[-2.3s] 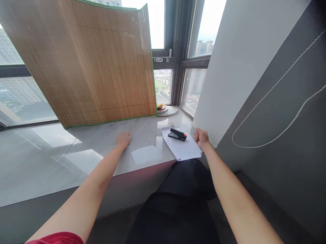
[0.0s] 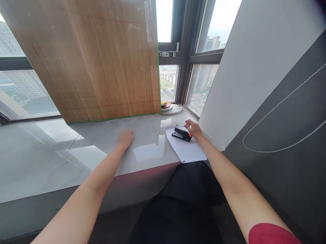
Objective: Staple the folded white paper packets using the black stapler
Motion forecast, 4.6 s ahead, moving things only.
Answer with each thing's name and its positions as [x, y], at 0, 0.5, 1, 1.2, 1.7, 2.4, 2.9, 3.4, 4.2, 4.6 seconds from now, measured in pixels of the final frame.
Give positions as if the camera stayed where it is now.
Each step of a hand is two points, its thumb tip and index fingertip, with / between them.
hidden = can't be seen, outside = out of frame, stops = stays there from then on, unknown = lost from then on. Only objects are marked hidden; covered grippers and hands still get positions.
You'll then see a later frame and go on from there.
black stapler with orange button: [182, 134] [171, 135] [129, 142] [129, 142] [129, 142] [135, 140] [157, 134] [158, 136] [160, 138] [160, 138]
folded white paper packet: [185, 144] [174, 146] [131, 154] [131, 153] [131, 153] [140, 153] [159, 148] stops
left hand: [131, 133]/[132, 137] [131, 132]/[132, 137] [101, 143]/[100, 146] [102, 142]/[101, 145] [101, 142]/[101, 145] [102, 142]/[101, 145] [101, 142]/[100, 146] [150, 147]/[148, 139] [145, 146]/[144, 145] [144, 147]/[145, 139]
right hand: [185, 125]/[186, 125] [168, 131]/[164, 127] [127, 136]/[125, 130] [145, 126]/[145, 130] [175, 130]/[176, 134] [136, 146]/[138, 144] [156, 139]/[158, 137] [159, 138]/[157, 133] [170, 131]/[169, 137] [169, 130]/[170, 137]

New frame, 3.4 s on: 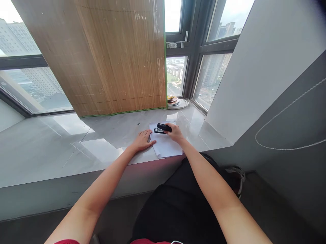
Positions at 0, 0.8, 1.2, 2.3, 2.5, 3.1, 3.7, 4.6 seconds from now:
black stapler with orange button: [164, 129] [166, 131] [166, 131] [154, 131] [162, 125] [165, 130] stops
small strip of staples: hidden hidden hidden hidden [142, 134] [149, 129] [180, 119] [179, 117]
left hand: [156, 139]/[154, 132] [151, 138]/[151, 138] [150, 139]/[151, 132] [140, 127]/[145, 124] [139, 129]/[143, 125] [143, 120]/[152, 119] [140, 122]/[140, 119] [139, 125]/[138, 126]
right hand: [165, 131]/[163, 126] [177, 124]/[175, 131] [175, 123]/[176, 131] [157, 135]/[150, 135] [163, 127]/[161, 124] [159, 128]/[159, 127] [180, 117]/[179, 117] [181, 123]/[178, 122]

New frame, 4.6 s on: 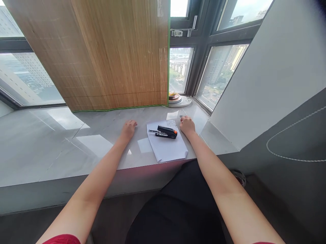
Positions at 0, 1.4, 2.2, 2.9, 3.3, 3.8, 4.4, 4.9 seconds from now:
black stapler with orange button: [167, 132] [163, 131] [161, 134] [193, 126] [189, 127] [186, 127] stops
small strip of staples: [136, 126] [148, 130] hidden hidden hidden hidden hidden hidden
left hand: [136, 124]/[135, 125] [155, 132]/[156, 131] [158, 138]/[158, 127] [161, 125]/[161, 122] [158, 125]/[162, 124] [173, 138]/[179, 132] [174, 142]/[182, 138] [173, 141]/[182, 138]
right hand: [182, 123]/[179, 122] [165, 134]/[163, 130] [162, 136]/[159, 131] [191, 127]/[190, 121] [186, 127]/[183, 122] [185, 127]/[179, 119] [183, 126]/[176, 119] [182, 127]/[175, 121]

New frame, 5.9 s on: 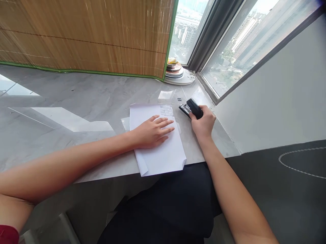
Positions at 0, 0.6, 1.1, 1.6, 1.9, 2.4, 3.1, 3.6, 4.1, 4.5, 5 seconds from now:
black stapler with orange button: [192, 109] [152, 119] [155, 121] [153, 117] [184, 117] [186, 120] [174, 119] [157, 121] [111, 121] [111, 120] [108, 120]
folded white paper packet: [156, 139] [155, 138] [155, 138] [158, 138] [186, 134] [186, 134] [174, 133] [156, 136] [111, 141] stops
left hand: [167, 136]/[174, 131] [110, 80]/[115, 92] [117, 88]/[115, 93] [116, 86]/[113, 92] [117, 87]/[115, 93] [118, 86]/[114, 93] [116, 85]/[112, 92] [99, 76]/[95, 84] [47, 71]/[49, 82] [47, 63]/[54, 82] [40, 62]/[55, 81]
right hand: [192, 113]/[195, 108] [150, 125]/[156, 119] [199, 110]/[200, 121] [156, 125]/[149, 111] [180, 122]/[179, 111] [205, 112]/[207, 120] [172, 106]/[173, 99] [148, 105]/[149, 97] [104, 102]/[106, 92] [186, 109]/[184, 115] [105, 122]/[108, 112]

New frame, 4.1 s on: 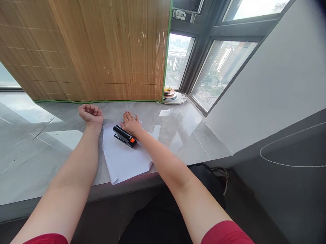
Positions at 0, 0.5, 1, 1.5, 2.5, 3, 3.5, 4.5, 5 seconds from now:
black stapler with orange button: [125, 136] [125, 135] [124, 135] [136, 135] [162, 134] stops
folded white paper packet: [125, 152] [127, 150] [127, 150] [137, 150] [166, 151] stops
left hand: [86, 104]/[86, 111] [88, 100]/[90, 111] [85, 100]/[91, 110] [95, 99]/[96, 110] [148, 129]/[151, 126] [146, 125]/[147, 124] [141, 118]/[139, 123] [149, 145]/[154, 132] [147, 145]/[153, 131]
right hand: [121, 122]/[121, 115] [183, 122]/[183, 127] [125, 135]/[126, 129] unknown

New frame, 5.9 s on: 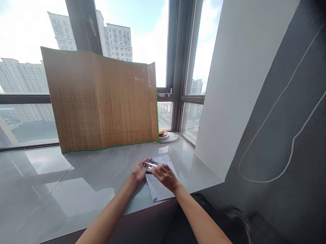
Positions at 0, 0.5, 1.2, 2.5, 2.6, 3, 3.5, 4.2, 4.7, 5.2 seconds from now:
black stapler with orange button: [154, 167] [161, 167] [160, 166] [163, 169] [163, 169] [163, 169] [160, 168] [160, 167] [160, 168] [163, 168]
small strip of staples: hidden [140, 163] hidden [175, 151] stops
left hand: [142, 159]/[147, 158] [141, 161]/[141, 154] [155, 169]/[153, 162] [135, 162]/[137, 159] [135, 162]/[137, 160] [136, 162]/[139, 160] [147, 158]/[147, 157] [154, 168]/[155, 164] [153, 168]/[153, 168] [152, 169]/[152, 166]
right hand: [156, 173]/[150, 172] [164, 170]/[161, 165] [157, 170]/[151, 168] [179, 153]/[177, 151] [179, 156]/[177, 154] [171, 156]/[169, 159] [161, 171]/[160, 165] [161, 171]/[161, 167] [161, 171]/[161, 168] [164, 171]/[162, 165]

